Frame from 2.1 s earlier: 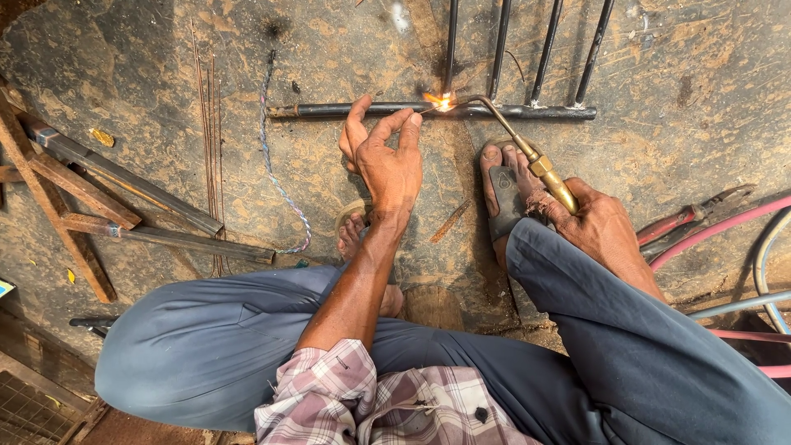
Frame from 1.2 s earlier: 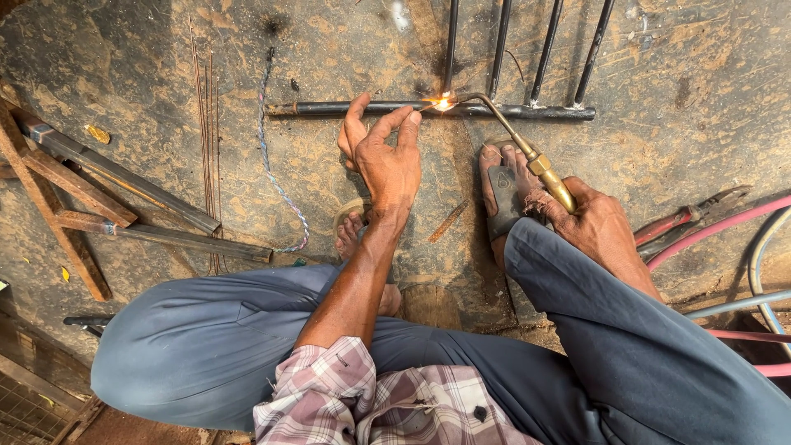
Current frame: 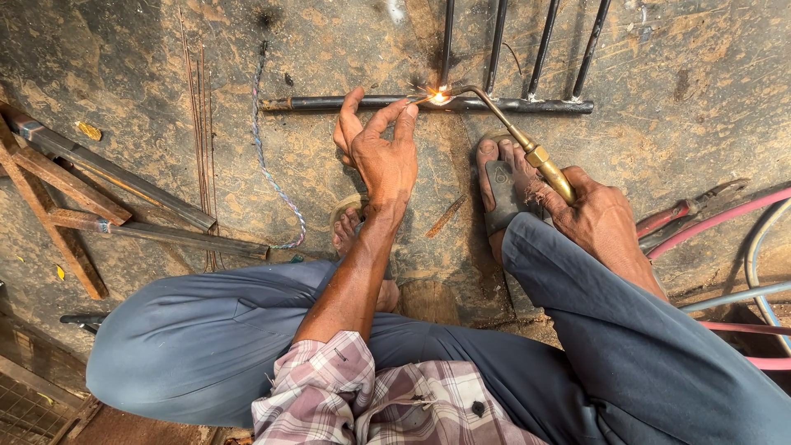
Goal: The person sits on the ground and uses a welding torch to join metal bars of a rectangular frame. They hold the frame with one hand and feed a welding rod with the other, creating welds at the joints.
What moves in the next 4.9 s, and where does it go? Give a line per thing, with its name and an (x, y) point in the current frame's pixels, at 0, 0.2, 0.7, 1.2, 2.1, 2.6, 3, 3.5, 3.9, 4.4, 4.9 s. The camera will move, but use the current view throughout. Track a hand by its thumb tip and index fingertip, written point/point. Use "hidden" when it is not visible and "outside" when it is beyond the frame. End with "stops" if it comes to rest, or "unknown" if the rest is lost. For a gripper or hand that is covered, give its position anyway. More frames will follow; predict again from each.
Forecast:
brass welding torch: (533, 152) (532, 152) (547, 151) (579, 183) (572, 174) stops
short filler rod: (412, 104) (412, 103) (408, 95) (471, 111) (476, 112) (476, 111) (478, 111) (476, 113) (474, 113) (461, 109) (472, 113)
left hand: (417, 113)/(411, 111) (416, 113)/(411, 111) (409, 102)/(402, 97) (464, 123)/(461, 111) (469, 127)/(466, 113) (468, 126)/(465, 114) (468, 128)/(465, 115) (468, 127)/(466, 114) (467, 126)/(464, 114) (455, 118)/(451, 111) (460, 126)/(455, 119)
right hand: (538, 193)/(556, 188) (538, 192)/(553, 186) (546, 192)/(562, 188) (574, 225)/(578, 223) (573, 217)/(580, 209) (571, 213)/(577, 208) (569, 211)/(576, 212) (570, 211)/(576, 214) (571, 208)/(577, 216) (571, 209)/(579, 215) (571, 210)/(579, 209)

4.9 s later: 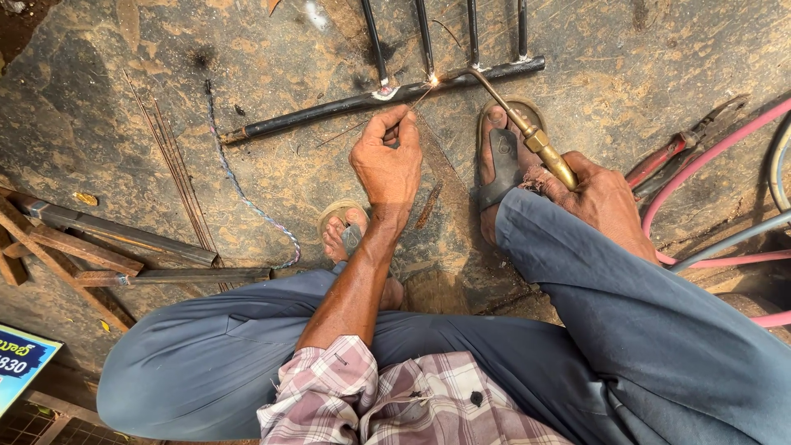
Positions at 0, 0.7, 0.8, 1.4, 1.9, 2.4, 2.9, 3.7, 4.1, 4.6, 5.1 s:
right hand: (537, 176)/(550, 172) (537, 177)/(552, 168) (538, 178)/(553, 172) (539, 179)/(552, 175) (541, 179)/(558, 175) (540, 178)/(557, 173) (541, 177)/(557, 169) (540, 178)/(559, 166) (541, 176)/(561, 164) (540, 176)/(563, 161) (546, 174)/(561, 157)

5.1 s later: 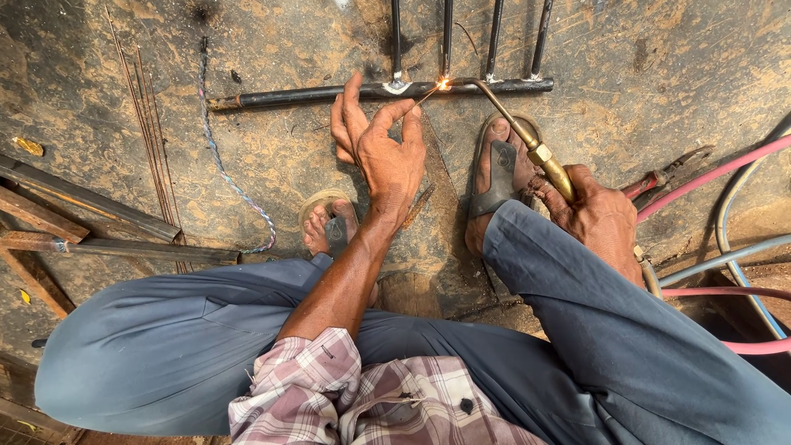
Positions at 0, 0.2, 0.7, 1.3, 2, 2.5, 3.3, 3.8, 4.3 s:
brass welding torch: (535, 148) (536, 148) (536, 149) (554, 143) (564, 124) (567, 122) (571, 120) (578, 129) (534, 162)
long filler rod: hidden hidden hidden hidden hidden hidden hidden (164, 181) (108, 222)
left hand: (420, 114)/(417, 115) (420, 115)/(418, 116) (419, 114)/(417, 115) (418, 116)/(416, 117) (404, 86)/(386, 68) outside (198, 199)/(178, 189) (180, 181)/(148, 180) (209, 197)/(179, 184)
right hand: (542, 191)/(556, 176) (541, 191)/(557, 176) (538, 191)/(557, 179) (547, 185)/(563, 169) (556, 175)/(570, 164) unknown

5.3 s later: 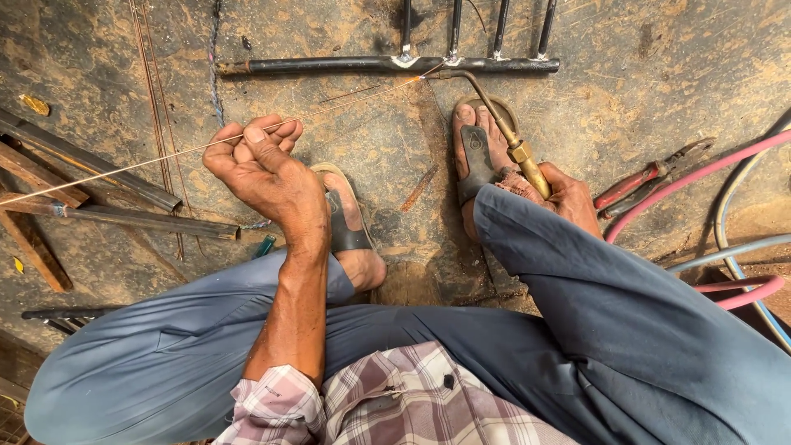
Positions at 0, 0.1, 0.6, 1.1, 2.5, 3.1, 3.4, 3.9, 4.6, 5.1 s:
brass welding torch: (517, 147) (515, 147) (514, 146) (513, 146) (542, 141) (559, 122) (574, 124) (558, 130) (545, 130) (546, 129)
long filler rod: (204, 147) (205, 146) (204, 147) (202, 146) hidden hidden (360, 97) (208, 142) (215, 140) (217, 140)
right hand: (515, 187)/(532, 199) (513, 189)/(533, 199) (511, 188)/(531, 197) (509, 187)/(535, 198) (536, 175)/(550, 170) (556, 179)/(567, 166) (561, 178)/(592, 173) (569, 183)/(590, 185) (557, 181)/(577, 177) (550, 181)/(574, 182)

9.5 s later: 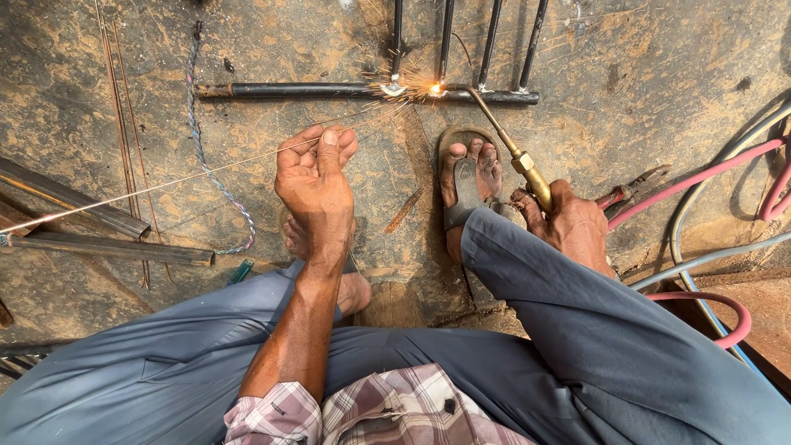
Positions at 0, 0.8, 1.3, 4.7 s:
brass welding torch: (519, 157) (519, 158) (589, 180) (559, 137)
left hand: (328, 136)/(319, 128) (329, 138)/(320, 130) (388, 138)/(378, 128) (383, 62)/(373, 59)
right hand: (526, 208)/(547, 204) (525, 206)/(546, 204) (559, 230)/(570, 235) (541, 188)/(548, 189)

